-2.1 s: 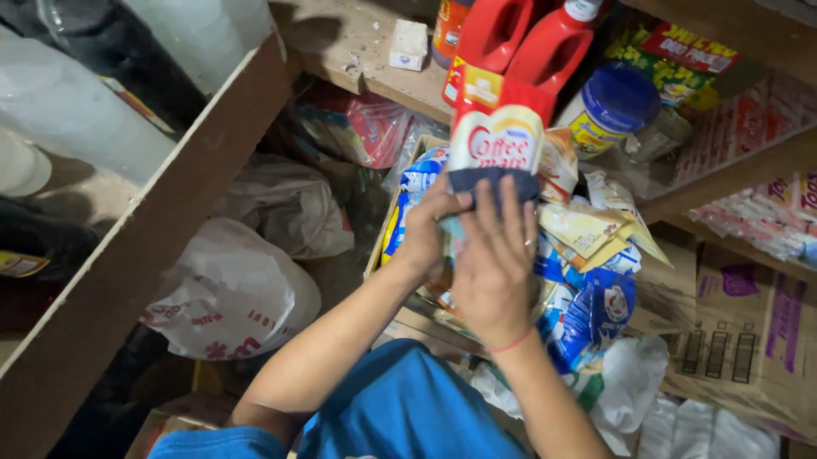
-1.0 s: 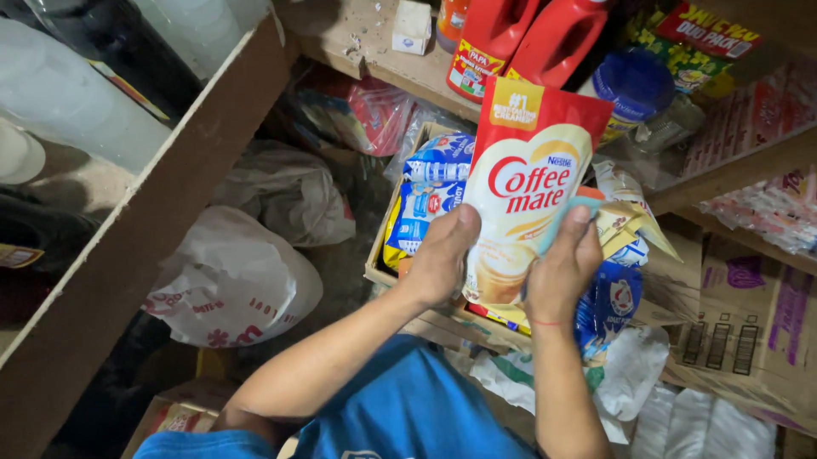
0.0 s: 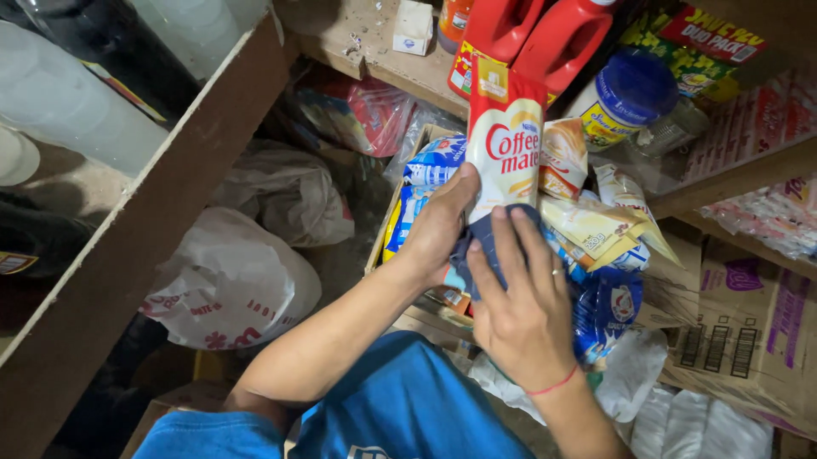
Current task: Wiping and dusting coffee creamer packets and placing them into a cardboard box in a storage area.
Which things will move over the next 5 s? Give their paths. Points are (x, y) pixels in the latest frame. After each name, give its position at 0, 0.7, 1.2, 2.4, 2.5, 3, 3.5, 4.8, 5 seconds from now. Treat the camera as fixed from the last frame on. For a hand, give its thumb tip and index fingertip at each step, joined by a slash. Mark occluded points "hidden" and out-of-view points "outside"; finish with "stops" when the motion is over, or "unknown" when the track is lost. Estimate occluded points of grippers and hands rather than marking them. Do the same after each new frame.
red and cream Coffee mate pouch: (506, 166) (521, 164) (532, 188) (503, 159) (504, 162) (525, 196) (507, 238) (492, 232) (491, 232)
dark blue and teal wiping cloth: (495, 245) (508, 261) (580, 221) (511, 277) (535, 280) (521, 232) (532, 224) (481, 222) (496, 182)
left hand: (469, 167)/(504, 167) (472, 188)/(505, 189) (471, 200)/(513, 198) (449, 167)/(511, 173) (450, 167)/(514, 175) (489, 232)/(514, 249) (471, 206)/(534, 213) (454, 185)/(504, 189) (453, 186)/(509, 202)
right hand: (483, 288)/(475, 244) (504, 273)/(520, 221) (599, 213)/(566, 191) (529, 331)/(507, 278) (559, 335)/(540, 277) (493, 274)/(505, 223) (484, 262)/(506, 211) (439, 248)/(454, 185) (459, 192)/(468, 150)

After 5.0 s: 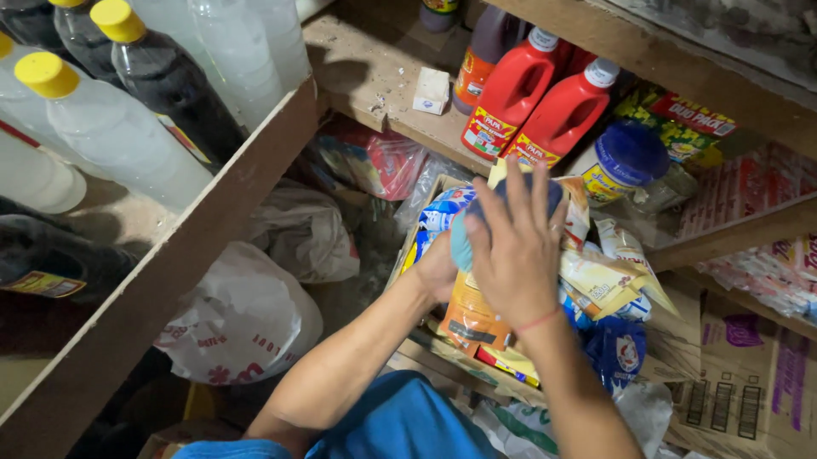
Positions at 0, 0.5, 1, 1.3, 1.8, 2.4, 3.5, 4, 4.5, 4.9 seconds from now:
red and cream Coffee mate pouch: (498, 258) (506, 256) (504, 214) (493, 163) (470, 148) (485, 179) (479, 187) (467, 162) (514, 177) (525, 207)
dark blue and teal wiping cloth: (504, 210) (574, 148) (499, 143) (490, 163) (464, 271) (533, 232) (571, 257) (509, 292) (538, 293) (556, 267)
left hand: (462, 213)/(515, 229) (478, 211)/(533, 234) (500, 173)/(536, 186) (469, 138)/(510, 142) (425, 106)/(488, 102) (487, 185)/(526, 177) (515, 218)/(540, 200) (505, 221)/(517, 198) (535, 258)/(535, 216) (505, 221)/(509, 180)
right hand: (469, 219)/(478, 181) (578, 127)/(593, 114) (493, 157)/(517, 114) (474, 187)/(492, 148) (471, 294)/(471, 261) (504, 247)/(522, 216) (558, 260)/(559, 222) (501, 302)/(507, 269) (556, 261)/(565, 215) (531, 257)/(580, 236)

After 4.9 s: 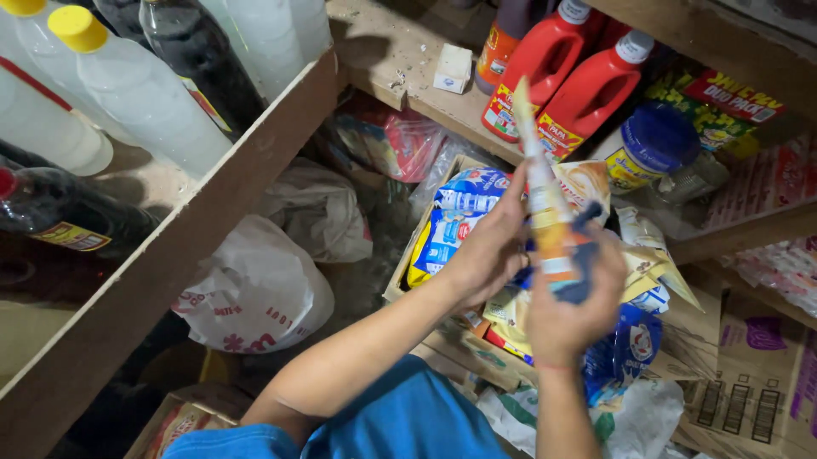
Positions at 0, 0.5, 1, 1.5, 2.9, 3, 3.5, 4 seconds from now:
red and cream Coffee mate pouch: (545, 198) (535, 181) (536, 247) (524, 193) (525, 213) (530, 223) (533, 253) (531, 277)
dark blue and teal wiping cloth: (574, 261) (507, 258) (577, 170) (517, 229) (534, 234) (537, 245) (651, 199) (569, 230)
left hand: (524, 211)/(529, 170) (474, 199)/(545, 206) (516, 253)/(552, 227) (490, 222)/(516, 205) (487, 220)/(514, 238) (487, 219)/(513, 243) (480, 238)/(516, 258) (495, 268)/(506, 286)
right hand: (548, 250)/(602, 230) (501, 325)/(492, 257) (541, 197)/(574, 151) (482, 280)/(497, 215) (524, 259)/(563, 221) (517, 263)/(568, 225) (652, 190)/(665, 175) (552, 230)/(574, 197)

